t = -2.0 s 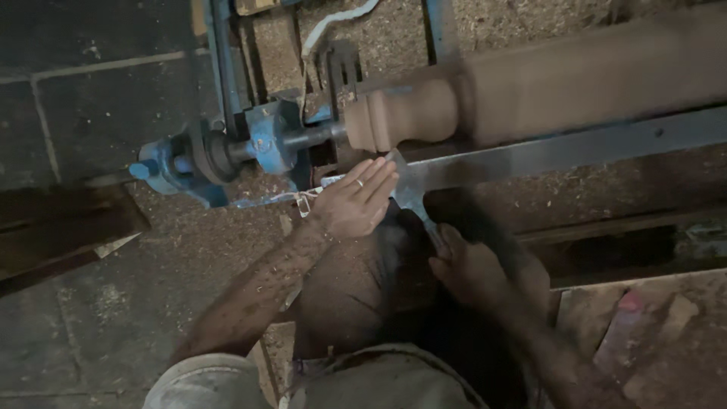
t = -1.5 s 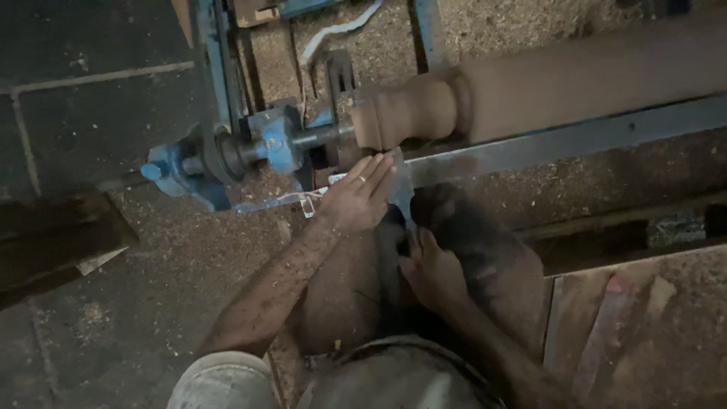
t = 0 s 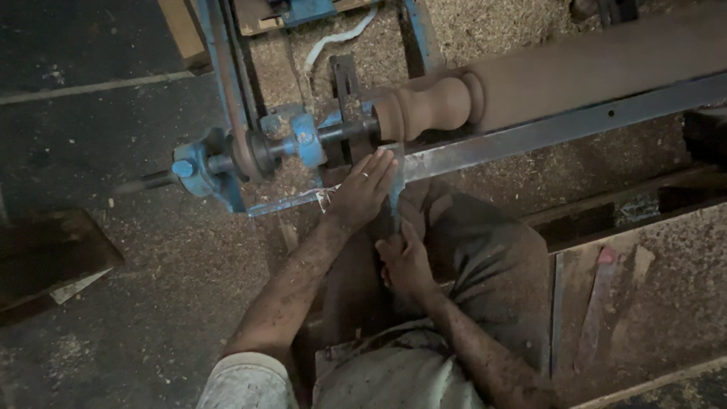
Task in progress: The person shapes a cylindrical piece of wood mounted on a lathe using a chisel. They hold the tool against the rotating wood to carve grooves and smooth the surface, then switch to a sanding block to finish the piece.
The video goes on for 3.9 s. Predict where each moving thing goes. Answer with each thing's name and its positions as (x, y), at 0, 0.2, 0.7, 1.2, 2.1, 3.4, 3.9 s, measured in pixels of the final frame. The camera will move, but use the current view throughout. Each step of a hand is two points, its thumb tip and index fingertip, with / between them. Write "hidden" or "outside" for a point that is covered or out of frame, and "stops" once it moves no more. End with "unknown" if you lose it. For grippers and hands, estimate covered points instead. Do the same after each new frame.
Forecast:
wide flat chisel: (394, 202) (393, 201) (388, 202) (397, 207) (400, 202) (545, 269) (611, 297)
left hand: (385, 185)/(392, 161) (382, 185)/(392, 160) (380, 184)/(392, 159) (389, 194)/(410, 173) (395, 187)/(410, 163) (446, 226)/(443, 195) (430, 208)/(421, 170)
right hand: (378, 242)/(388, 219) (377, 242)/(392, 219) (374, 244)/(398, 221) (375, 241)/(375, 235) (373, 235)/(375, 244) (548, 289)/(563, 280) (522, 341)/(520, 338)

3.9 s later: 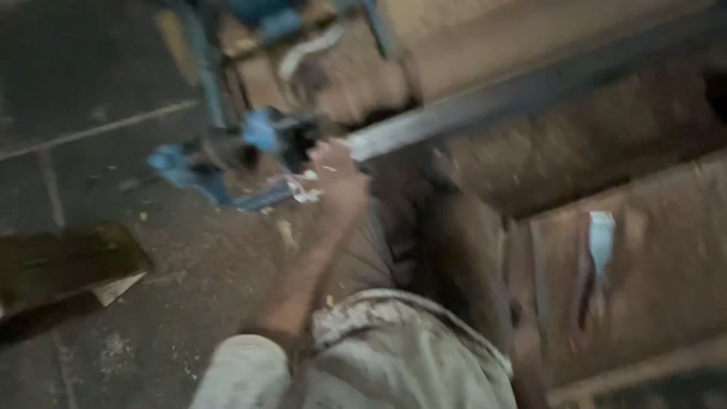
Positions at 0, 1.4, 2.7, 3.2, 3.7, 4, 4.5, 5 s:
left hand: (372, 180)/(354, 145) (337, 163)/(339, 139) (336, 162)/(338, 137) (334, 158)/(336, 132) (339, 155)/(341, 134) (337, 154)/(338, 133) (335, 153)/(333, 134) (338, 159)/(333, 136)
right hand: (510, 309)/(510, 307) (361, 212)/(360, 194) (361, 213)/(358, 191) (364, 209)/(361, 189) (364, 204)/(360, 182) (365, 202)/(361, 180) (372, 196)/(365, 176) (357, 209)/(352, 189)

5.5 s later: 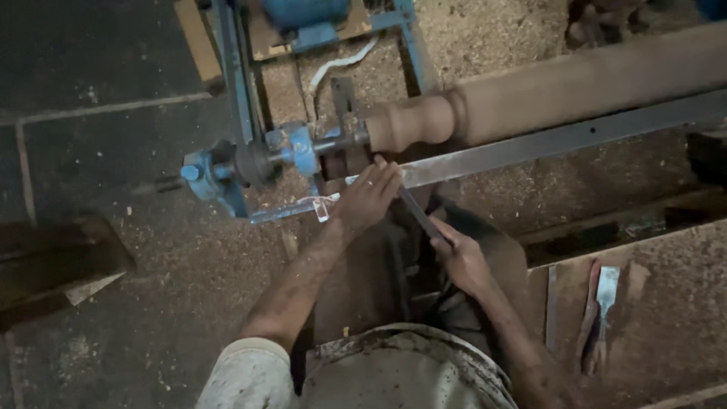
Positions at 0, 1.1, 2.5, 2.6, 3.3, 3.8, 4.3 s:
left hand: (393, 191)/(397, 169) (396, 205)/(423, 183) (395, 192)/(407, 170) stops
right hand: (439, 238)/(437, 217) (445, 251)/(439, 232) (437, 243)/(433, 222) (437, 242)/(431, 221) (435, 241)/(426, 222) (426, 242)/(418, 226) (418, 244)/(414, 227)

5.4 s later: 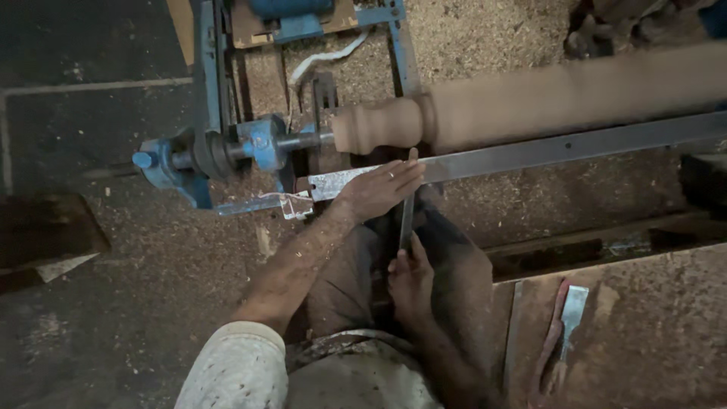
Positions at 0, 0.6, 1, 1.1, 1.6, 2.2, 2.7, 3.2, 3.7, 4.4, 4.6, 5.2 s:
narrow round-tipped gouge: (407, 224) (417, 220) (422, 218) (425, 219) (412, 220) (423, 218) (428, 214) (433, 211) (437, 205) (481, 264) (476, 310) hidden
narrow flat chisel: (511, 335) (511, 335) (511, 335) (511, 335) (511, 335) (511, 335) (511, 335) (511, 335) (511, 335) (518, 323) (519, 321) (491, 267)
left hand: (401, 191)/(419, 173) (403, 190)/(414, 172) (406, 188)/(415, 169) (407, 186)/(414, 168) (404, 190)/(416, 175) (406, 190)/(416, 172) (406, 188)/(414, 169) (405, 187)/(412, 165) (405, 184)/(410, 162) (382, 190)/(386, 160) (400, 209)/(402, 179) (385, 227)/(397, 198)
right hand: (400, 252)/(406, 231) (416, 250)/(417, 228) (425, 246)/(424, 223) (429, 243)/(427, 221) (408, 252)/(414, 227) (426, 251)/(428, 225) (433, 243)/(435, 217) (441, 238)/(438, 212) (448, 230)/(443, 206) (492, 304)/(498, 289) (494, 353)/(503, 349) (487, 297)/(494, 291)

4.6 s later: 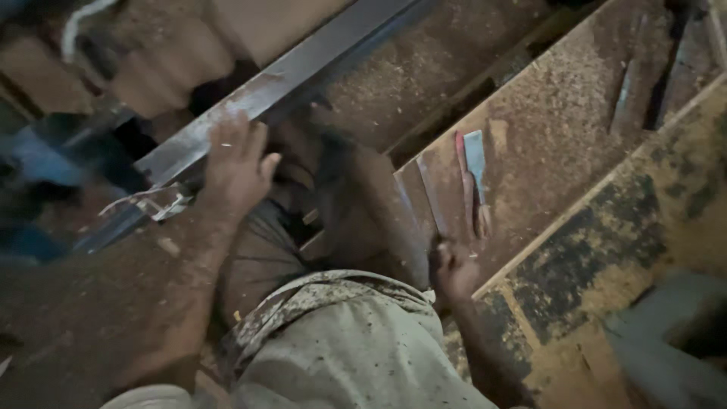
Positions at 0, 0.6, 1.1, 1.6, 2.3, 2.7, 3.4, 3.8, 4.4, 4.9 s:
narrow flat chisel: (435, 208) (373, 174) (244, 133) (255, 125) (268, 110) (267, 107) (251, 129) (251, 149) (237, 181) (220, 197)
left hand: (279, 158)/(261, 125) (270, 185)/(263, 148) (260, 156)/(268, 118) (244, 147)/(258, 119) (219, 126)/(247, 108) (222, 127)/(248, 108) (271, 145)/(260, 114) (271, 145)/(259, 123) (264, 145)/(254, 123) (253, 153)/(249, 130)
right hand: (438, 242)/(445, 235) (403, 199)/(410, 191) (316, 171)/(308, 155) (315, 171)/(302, 151) (326, 142)/(315, 131) (324, 138)/(310, 126) (316, 155)/(307, 143) (309, 173)/(301, 159) (286, 200)/(286, 181) (267, 204)/(267, 211)

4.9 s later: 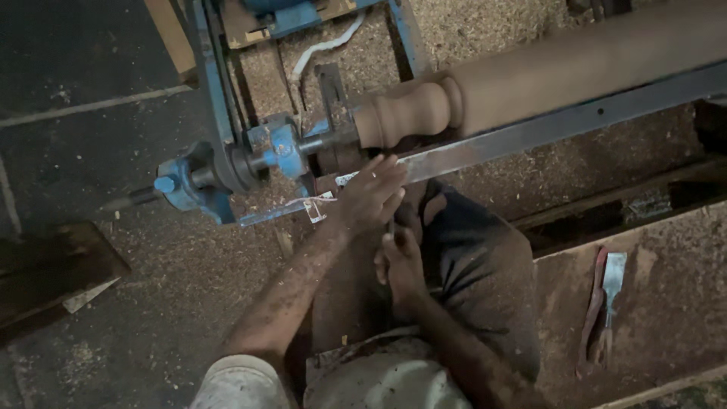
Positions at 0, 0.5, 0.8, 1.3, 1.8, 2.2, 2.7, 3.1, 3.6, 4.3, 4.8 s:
narrow flat chisel: (391, 223) (377, 222) (380, 222) (414, 219) (457, 224) (544, 345) (544, 345) (544, 345) (544, 345) hidden hidden
reddish sandpaper strip: (593, 306) (593, 306) (593, 306) (593, 306) (593, 306) (577, 306) (573, 287) (599, 340) (554, 316) (406, 180) (406, 189)
left hand: (402, 190)/(406, 171) (398, 187)/(399, 171) (396, 186)/(399, 172) (402, 197)/(401, 167) (396, 210)/(396, 174) (465, 284)/(456, 272) (303, 265)/(292, 250) (335, 286)/(330, 267) (361, 236)/(358, 219) (395, 84)/(388, 85) (385, 96)/(392, 96)
right hand: (387, 235)/(383, 240) (377, 228)/(368, 235) (390, 229)/(379, 229) (418, 217)/(412, 229) (459, 240)/(458, 237) (560, 330)/(555, 328) (553, 303)/(571, 300) (568, 343)/(579, 335) (539, 267)/(530, 251) (394, 157)/(374, 158) (397, 151)/(378, 163)

